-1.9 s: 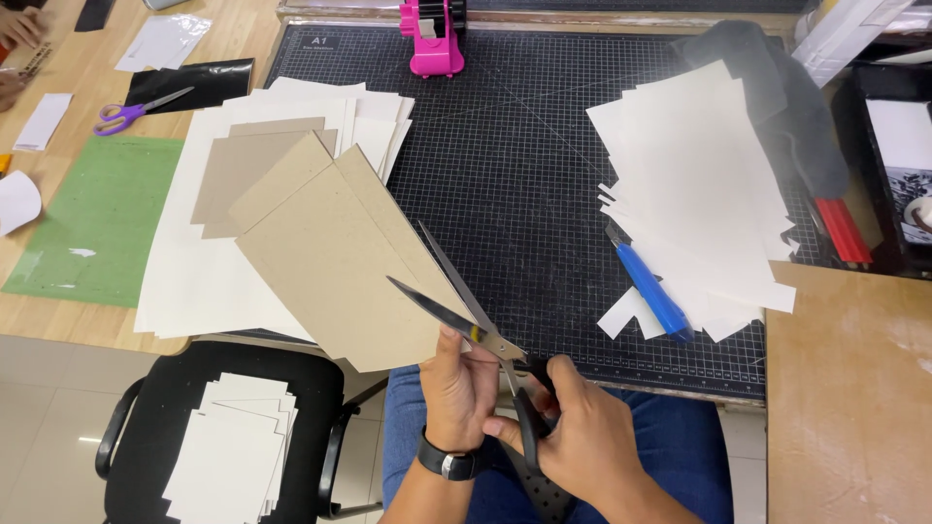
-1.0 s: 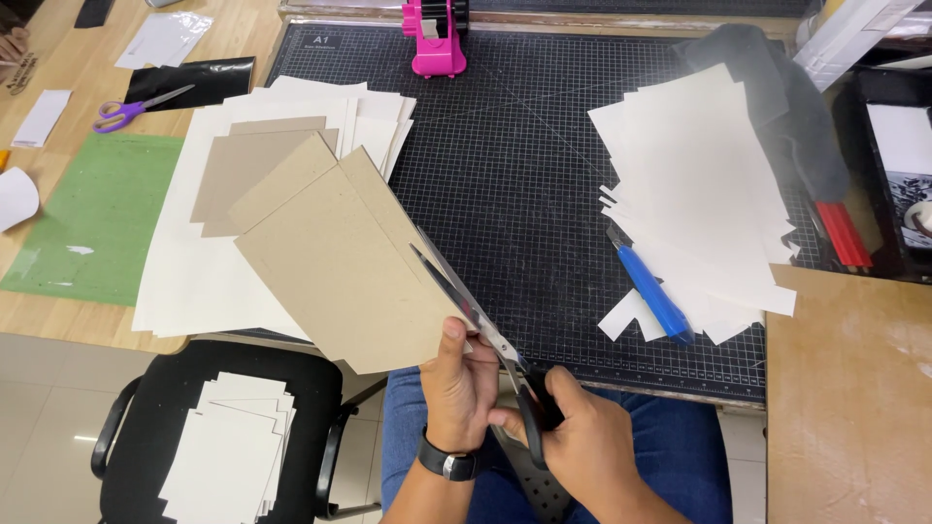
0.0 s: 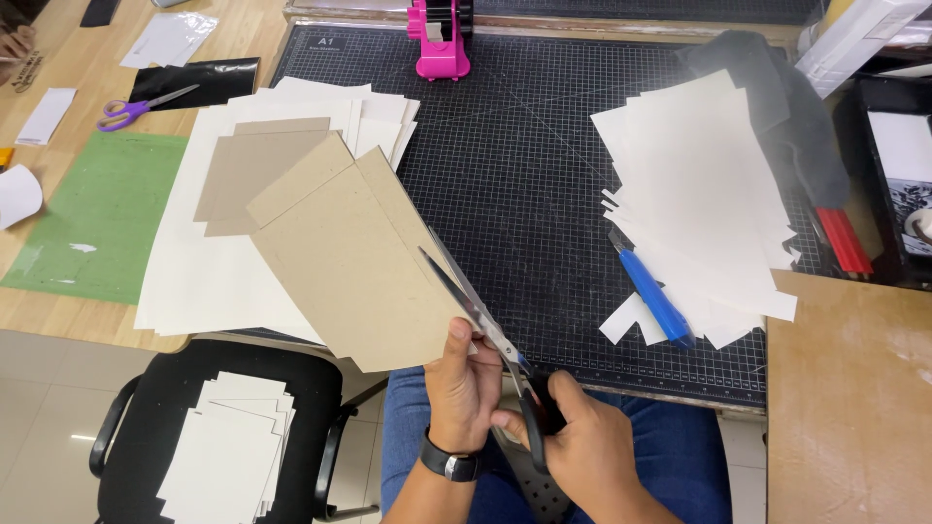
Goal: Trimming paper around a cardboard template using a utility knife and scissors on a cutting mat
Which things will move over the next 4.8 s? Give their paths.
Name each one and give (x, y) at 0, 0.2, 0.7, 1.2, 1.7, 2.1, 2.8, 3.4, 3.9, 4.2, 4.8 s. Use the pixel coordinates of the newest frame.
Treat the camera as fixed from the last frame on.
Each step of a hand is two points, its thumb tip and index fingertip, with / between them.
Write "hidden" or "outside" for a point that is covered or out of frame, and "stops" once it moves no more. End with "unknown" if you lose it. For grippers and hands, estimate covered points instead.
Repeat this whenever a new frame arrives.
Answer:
black-handled scissors: (501, 345) (502, 344) (502, 342) (505, 342) (507, 338) (660, 282) (514, 349) (516, 344) stops
notched cardboard with trimmed white backing: (355, 258) (353, 262) (360, 265) (360, 266) (364, 267) (363, 278) (401, 283) stops
left hand: (457, 322)/(458, 296) (457, 323)/(460, 307) (464, 326)/(465, 328) (465, 325)/(461, 316) (467, 325)/(467, 312) (465, 335)/(438, 303) (489, 349)/(498, 346) (492, 351)/(509, 358) (494, 349)/(521, 365) (494, 348)/(515, 360) (494, 345)/(502, 350)
right hand: (494, 423)/(556, 414) (498, 421)/(555, 412) (495, 423)/(557, 414) (499, 415)/(559, 411) (500, 413)/(546, 415) (623, 315)/(635, 330) (498, 430)/(560, 408) (498, 418)/(559, 408) (501, 411)/(560, 409) (504, 406)/(560, 407) (507, 402)/(558, 404)

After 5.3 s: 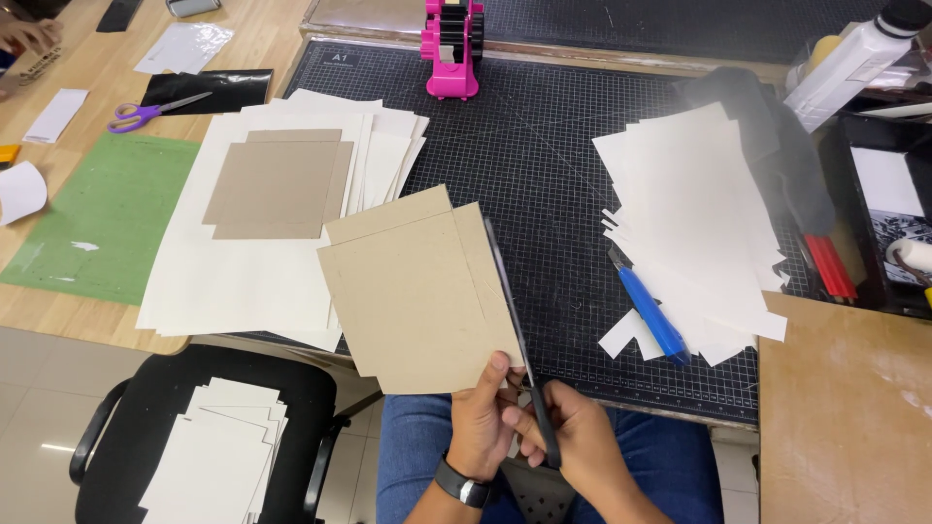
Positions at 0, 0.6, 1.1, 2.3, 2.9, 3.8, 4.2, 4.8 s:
black-handled scissors: (524, 349) (730, 253) stops
notched cardboard with trimmed white backing: (418, 294) (421, 291) (446, 296) (388, 323) (126, 485) (210, 457) stops
white sheet with attached cardboard template: (278, 185) (278, 185) (278, 185) (278, 185) (278, 185) (278, 185) (278, 185) (305, 180)
blue utility knife: (650, 309) (650, 309) (650, 309) (650, 309) (650, 309) (650, 309) (650, 309) (668, 282)
left hand: (500, 353)/(509, 366) (507, 362)/(504, 348) (522, 384)/(499, 342) (362, 401)/(350, 368) (143, 511)/(146, 510) (204, 384)/(181, 375) (361, 252)/(337, 222) (354, 256)/(356, 249)
right hand: (506, 414)/(532, 426) (710, 298)/(765, 294) (543, 332)/(540, 333) (452, 381)/(480, 404) (425, 431)/(426, 450) (475, 463)/(463, 459) (601, 320)/(609, 314) (672, 301)/(683, 282)

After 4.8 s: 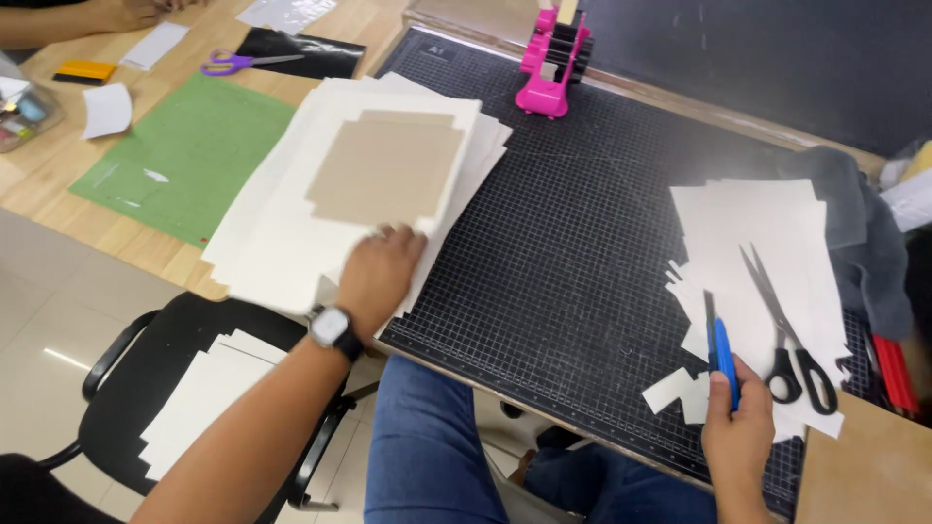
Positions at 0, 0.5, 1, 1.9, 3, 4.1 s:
white sheet with attached cardboard template: (384, 170) (513, 322) (526, 307) stops
blue utility knife: (722, 357) (678, 361) (641, 324) (619, 291) (633, 348) (655, 451)
left hand: (412, 256)/(415, 249) (456, 424)/(459, 389) (591, 317)/(581, 270) (596, 303)/(578, 269) stops
right hand: (721, 376)/(734, 359) (682, 372)/(683, 351) (632, 342)/(647, 307) (613, 308)/(619, 276) (631, 379)/(632, 346) (646, 491)/(654, 437)

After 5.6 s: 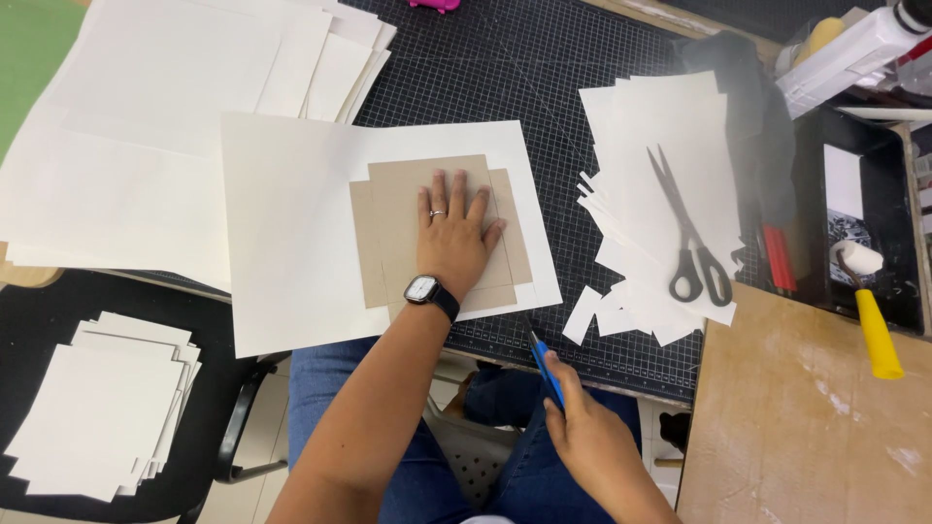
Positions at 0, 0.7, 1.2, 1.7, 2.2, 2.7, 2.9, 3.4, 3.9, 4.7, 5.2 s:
white sheet with attached cardboard template: (434, 239) (427, 231) (466, 195) (464, 198) (464, 198) (464, 198) (470, 193) (466, 204) (460, 201) (430, 229) (427, 237)
blue utility knife: (549, 373) (521, 262) (502, 311) (501, 325) (488, 306) (520, 344) (548, 315) (550, 274) (564, 267) (589, 248) (519, 214)
left hand: (502, 222)/(485, 189) (368, 280)/(369, 256) (432, 258)/(437, 226) (438, 260)/(434, 228) (438, 260)/(435, 227) (441, 260)/(437, 228) (434, 200)/(429, 173) (435, 135)/(408, 103) (395, 163)/(381, 138) (450, 320)/(486, 338) (490, 239)/(486, 208)
right hand: (547, 406)/(549, 356) (510, 267)/(538, 233) (498, 337)/(501, 291) (498, 348)/(497, 303) (502, 346)/(492, 299) (529, 373)/(516, 327) (541, 329)/(547, 286) (550, 269)/(571, 247) (562, 261)/(583, 237) (580, 249)/(599, 217) (511, 230)/(519, 197)

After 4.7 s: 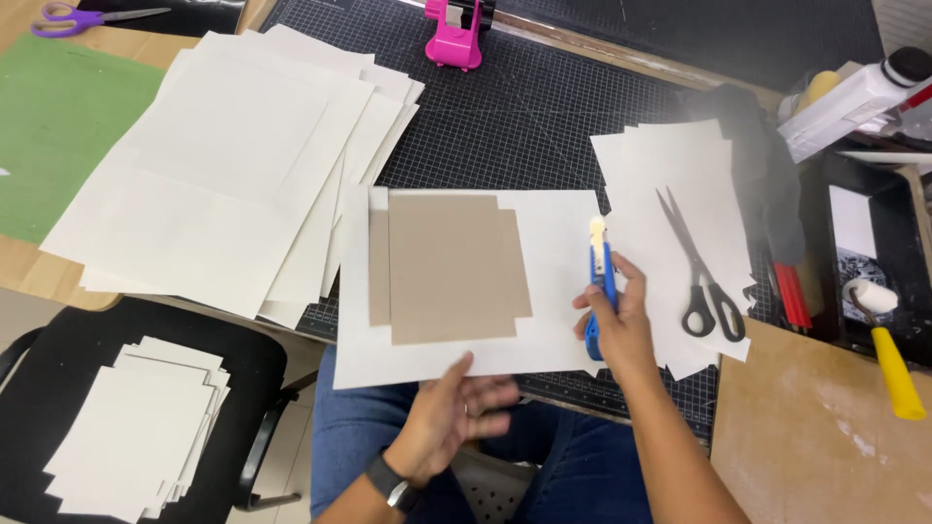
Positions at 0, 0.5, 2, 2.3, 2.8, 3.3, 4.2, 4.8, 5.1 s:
blue utility knife: (600, 288) (534, 256) (548, 347) (555, 390) (598, 441) (539, 355) (538, 347) (548, 390) (567, 418)
left hand: (469, 355)/(503, 373) (506, 279)/(503, 250) (508, 275)/(502, 252) (508, 273)/(500, 252) (509, 317)/(516, 280) (508, 317)/(507, 281) stops
right hand: (591, 289)/(610, 259) (527, 270)/(534, 240) (547, 378)/(547, 344) (555, 423)/(558, 377) (591, 470)/(598, 419) (534, 384)/(540, 342) (539, 370)/(537, 340) (548, 418)/(548, 377) (564, 446)/(561, 399)

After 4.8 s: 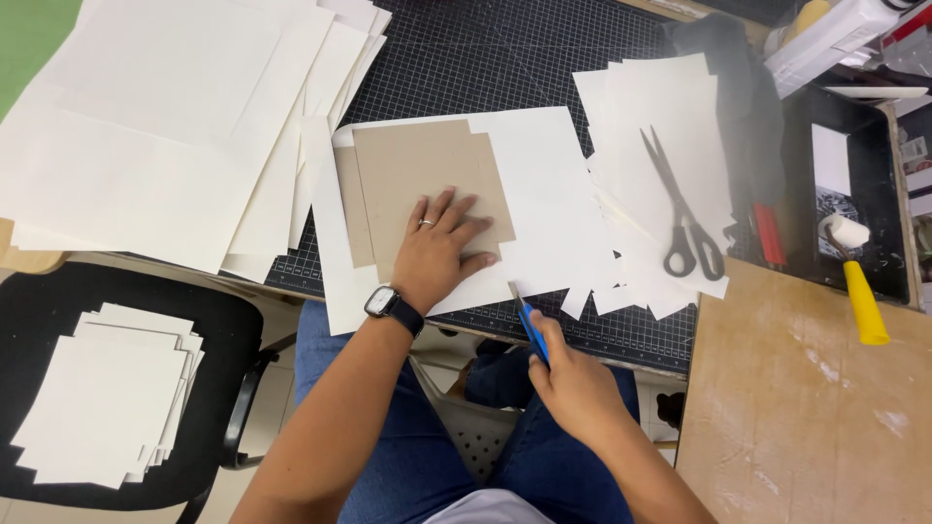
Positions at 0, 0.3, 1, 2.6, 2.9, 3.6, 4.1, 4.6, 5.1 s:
white sheet with attached cardboard template: (428, 201) (428, 201) (430, 203) (447, 38) (461, 107) (478, 186) (468, 181) stops
blue utility knife: (533, 332) (553, 358) (526, 208) (637, 265) (637, 263) (591, 284) (508, 273) (484, 287) (483, 290)
left hand: (493, 257)/(489, 222) (493, 258)/(488, 223) (382, 259)/(362, 237) outside unknown
right hand: (534, 359)/(534, 319) (550, 384)/(547, 340) (517, 219)/(532, 185) (628, 268)/(655, 240) (626, 271)/(655, 243) (582, 304)/(601, 266) (503, 300)/(511, 254) (481, 310)/(480, 270) (484, 317)/(479, 275)

